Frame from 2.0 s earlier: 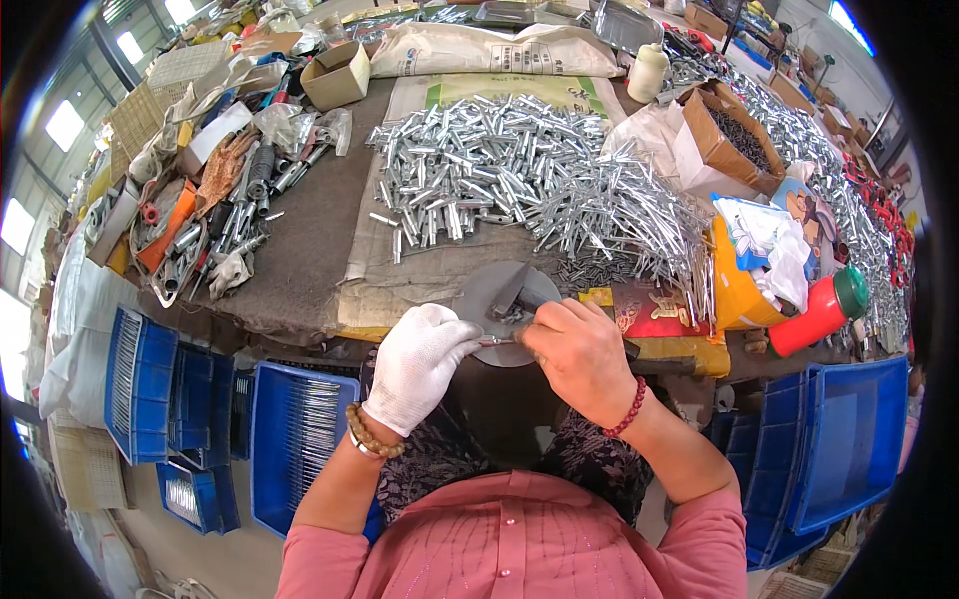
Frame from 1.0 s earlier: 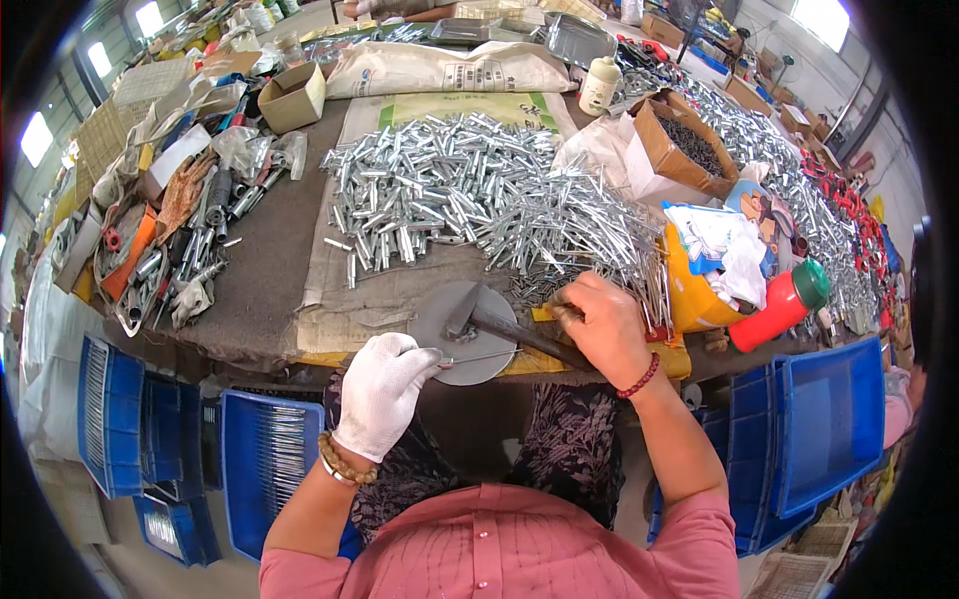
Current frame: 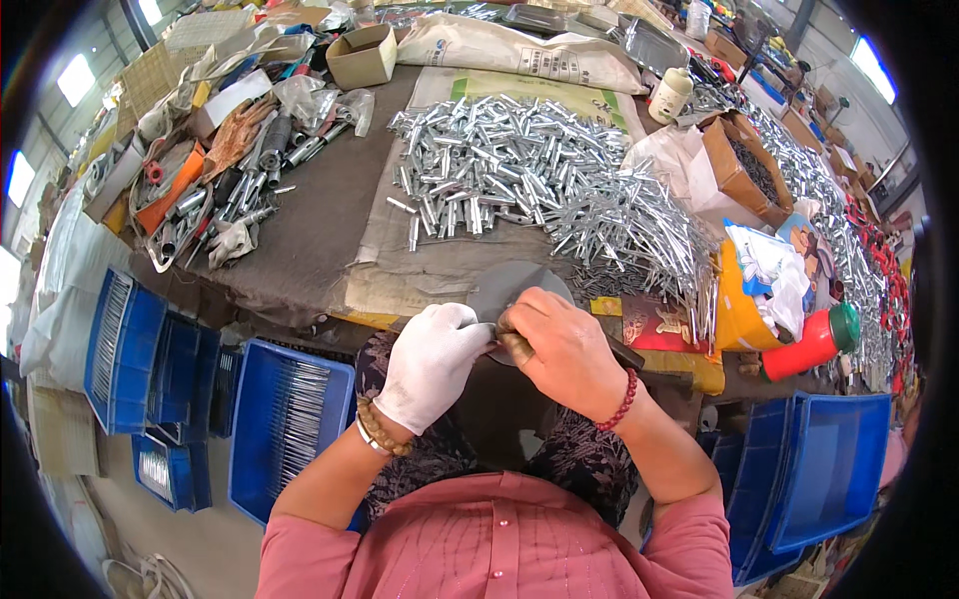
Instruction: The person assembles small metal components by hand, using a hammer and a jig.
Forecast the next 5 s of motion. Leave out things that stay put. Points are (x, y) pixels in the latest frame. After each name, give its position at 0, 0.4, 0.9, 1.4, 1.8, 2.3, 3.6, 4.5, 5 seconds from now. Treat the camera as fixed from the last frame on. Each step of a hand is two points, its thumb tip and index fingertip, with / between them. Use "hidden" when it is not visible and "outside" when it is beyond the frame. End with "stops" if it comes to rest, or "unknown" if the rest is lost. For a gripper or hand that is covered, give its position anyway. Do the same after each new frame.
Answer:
dark-handled hammer: (536, 292) (536, 292) (536, 292) (536, 292) (536, 292) (564, 308) (559, 336) (562, 311) (562, 311)
metal rod with socket end: (493, 335) (502, 338) (500, 337) (499, 334) (503, 340) (520, 338) (509, 334) (504, 355) (434, 369)
left hand: (485, 347)/(488, 336) (488, 347)/(491, 334) (485, 346)/(484, 337) (483, 345)/(484, 335) (486, 344)/(488, 332) (490, 345)/(491, 332) (486, 346)/(489, 333) (478, 362)/(477, 321) (428, 374)/(405, 335)
right hand: (513, 339)/(518, 329) (522, 336)/(530, 329) (522, 341)/(522, 335) (519, 342)/(521, 330) (523, 351)/(522, 324) (589, 336)/(581, 305) (579, 375)/(567, 335) (516, 411)/(517, 401) (539, 393)/(534, 363)

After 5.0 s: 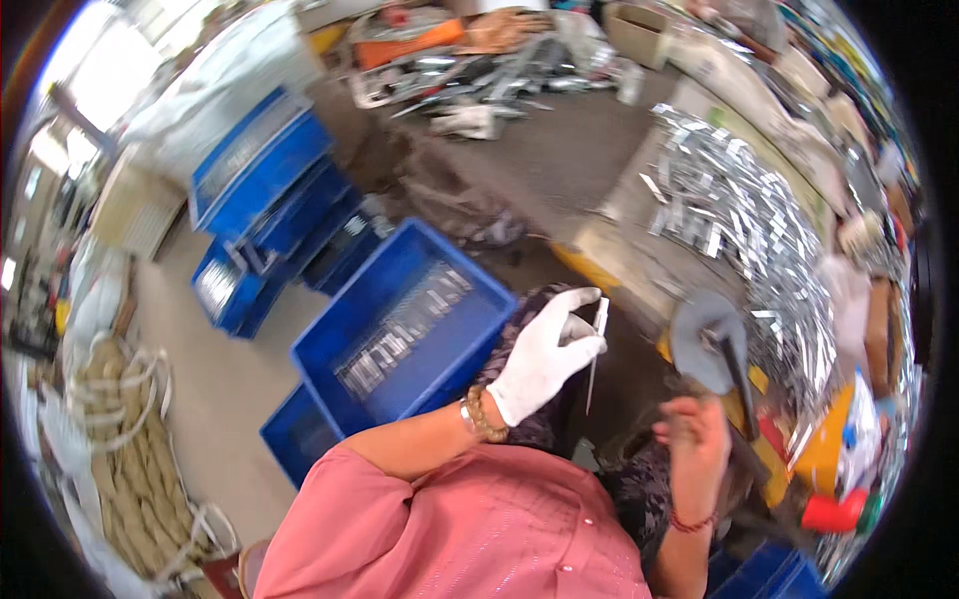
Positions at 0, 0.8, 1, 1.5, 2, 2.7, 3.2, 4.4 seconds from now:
metal rod with socket end: (596, 344) (375, 333) hidden hidden hidden hidden hidden hidden
short silver socket sleeve: hidden hidden hidden hidden (633, 220) (654, 333) (664, 344) (663, 345)
thin metal rod: hidden hidden hidden hidden hidden (778, 394) (690, 366) (684, 361)
left hand: (593, 346)/(584, 298) (381, 327)/(368, 324) (377, 316)/(365, 315) (617, 222)/(618, 193) (628, 237)/(637, 203) (662, 347)/(667, 335) (658, 344)/(664, 334) (653, 347)/(661, 339)
right hand: (668, 415)/(677, 387) (718, 391)/(724, 367) (710, 398)/(714, 374) (682, 411)/(683, 389) (783, 419)/(788, 413) (776, 394)/(781, 392) (709, 393)/(712, 386) (704, 388)/(703, 388)

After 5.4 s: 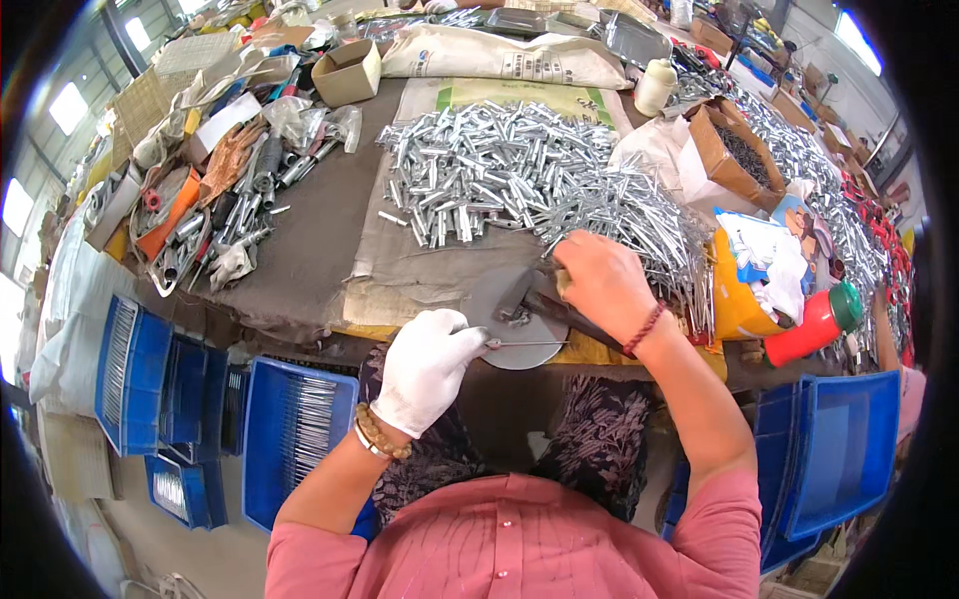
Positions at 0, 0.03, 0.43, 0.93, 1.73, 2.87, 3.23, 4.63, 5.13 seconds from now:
dark-handled hammer: (551, 308) (551, 308) (551, 308) (551, 308) (551, 308) (526, 337) (525, 337) (550, 314) (550, 314)
short silver socket sleeve: (490, 343) (489, 344) (491, 343) (493, 344) (493, 342) (488, 342) (486, 341) (454, 353) (303, 469)
thin metal rod: (532, 343) (531, 343) (516, 342) (508, 343) (514, 341) (518, 346) (516, 346) (475, 412) (321, 479)
left hand: (479, 354)/(482, 341) (479, 353)/(480, 342) (482, 350)/(482, 340) (479, 353)/(483, 341) (480, 353)/(480, 341) (472, 351)/(482, 341) (471, 354)/(480, 342) (457, 383)/(431, 342) (307, 464)/(296, 463)
right hand: (564, 278)/(567, 276) (562, 282)/(566, 276) (514, 346)/(514, 338) (513, 342)/(518, 334) (524, 347)/(519, 329) (568, 373)/(542, 348) (568, 375)/(537, 350) (511, 435)/(506, 395) (528, 418)/(519, 395)

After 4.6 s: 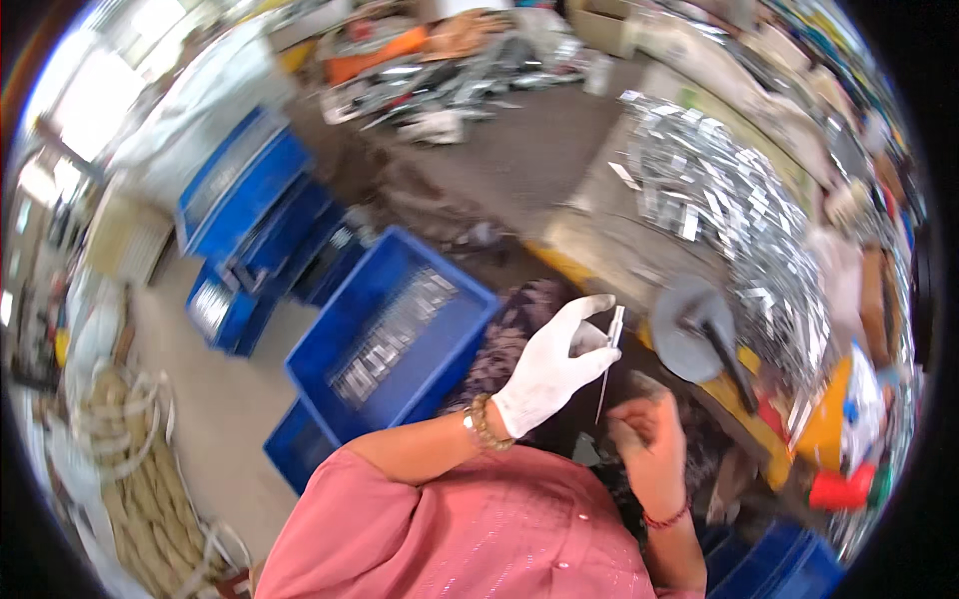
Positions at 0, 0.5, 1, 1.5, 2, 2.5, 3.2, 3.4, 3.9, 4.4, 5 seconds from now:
short silver socket sleeve: (616, 325) (364, 352) hidden hidden hidden hidden hidden hidden hidden hidden hidden
thin metal rod: (602, 389) (377, 370) hidden hidden hidden hidden hidden hidden hidden hidden hidden
short silver socket sleeve: (623, 175) (623, 175) (623, 175) (623, 175) (614, 188) (666, 319) (662, 339) stops
left hand: (606, 354)/(597, 303) (373, 350)/(361, 343) (371, 328)/(352, 328) (579, 185)/(583, 169) (591, 193)/(601, 174) (647, 315)/(651, 299) (638, 336)/(644, 329) stops
right hand: (614, 427)/(631, 389) (631, 419)/(634, 394) (628, 424)/(628, 401) (613, 425)/(613, 396) (723, 423)/(732, 411) (778, 352)/(777, 337) (697, 384)/(696, 378) (697, 382)/(698, 383) (687, 373)/(686, 368) (742, 358)/(749, 357) (747, 354)/(743, 345)

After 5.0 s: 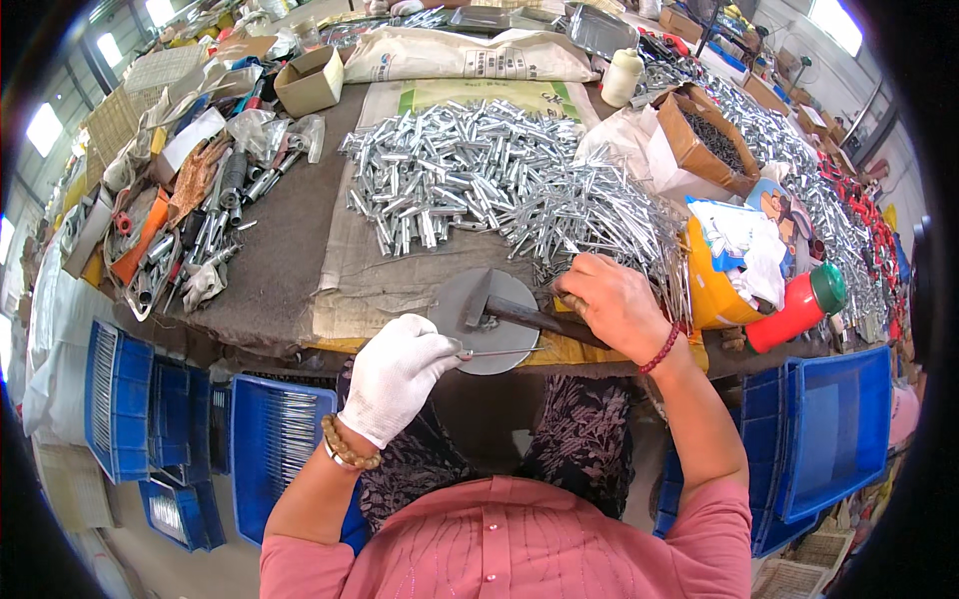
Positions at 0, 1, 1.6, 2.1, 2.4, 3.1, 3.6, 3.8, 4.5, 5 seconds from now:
thin metal rod: (506, 352) (506, 351) (502, 352) (489, 350) (488, 350) (481, 349) (496, 349) (505, 349) (503, 344) (489, 382)
left hand: (452, 363)/(453, 352) (454, 361)/(452, 351) (452, 362)/(453, 351) (459, 361)/(455, 350) (461, 362)/(458, 351) (455, 361)/(453, 352) (456, 360)/(453, 349) (458, 359)/(455, 350) (453, 361)/(455, 351) (447, 366)/(440, 327)
right hand: (582, 295)/(570, 291) (569, 290)/(565, 283) (526, 328)/(526, 316) (489, 352)/(495, 342) (492, 352)/(498, 343) (488, 349)/(487, 336) (514, 342)/(507, 327) (550, 330)/(539, 308) (540, 349)/(530, 333) (501, 414)/(507, 400)

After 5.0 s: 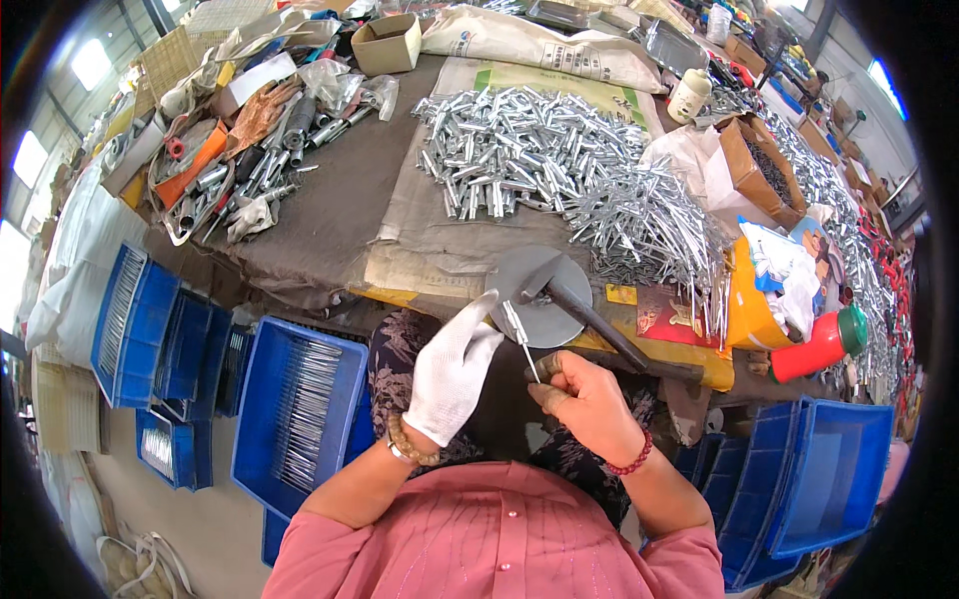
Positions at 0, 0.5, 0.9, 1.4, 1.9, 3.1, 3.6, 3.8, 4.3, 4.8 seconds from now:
short silver socket sleeve: (511, 316) (465, 327) (291, 422) hidden hidden hidden hidden hidden hidden hidden
thin metal rod: (529, 359) (485, 390) (311, 435) hidden hidden hidden hidden hidden hidden hidden
short silver socket sleeve: hidden hidden hidden hidden hidden (429, 231) (508, 317) (508, 321) stops
thin metal rod: hidden hidden hidden hidden hidden (688, 301) (619, 340) (546, 333) (537, 331) (529, 327)
left hand: (491, 337)/(491, 297) (464, 355)/(439, 311) (300, 422)/(285, 417) (294, 420)/(280, 425) (385, 259)/(371, 226) (431, 245)/(419, 237) (500, 322)/(497, 310) (499, 328)/(499, 316) stops
right hand: (534, 394)/(541, 382) (518, 411)/(514, 382) (544, 399)/(537, 383) (548, 404)/(536, 389) (513, 419)/(500, 399) (682, 318)/(694, 299) (632, 347)/(637, 337) (579, 351)/(581, 348) (569, 348)/(572, 348) (559, 344)/(557, 341)

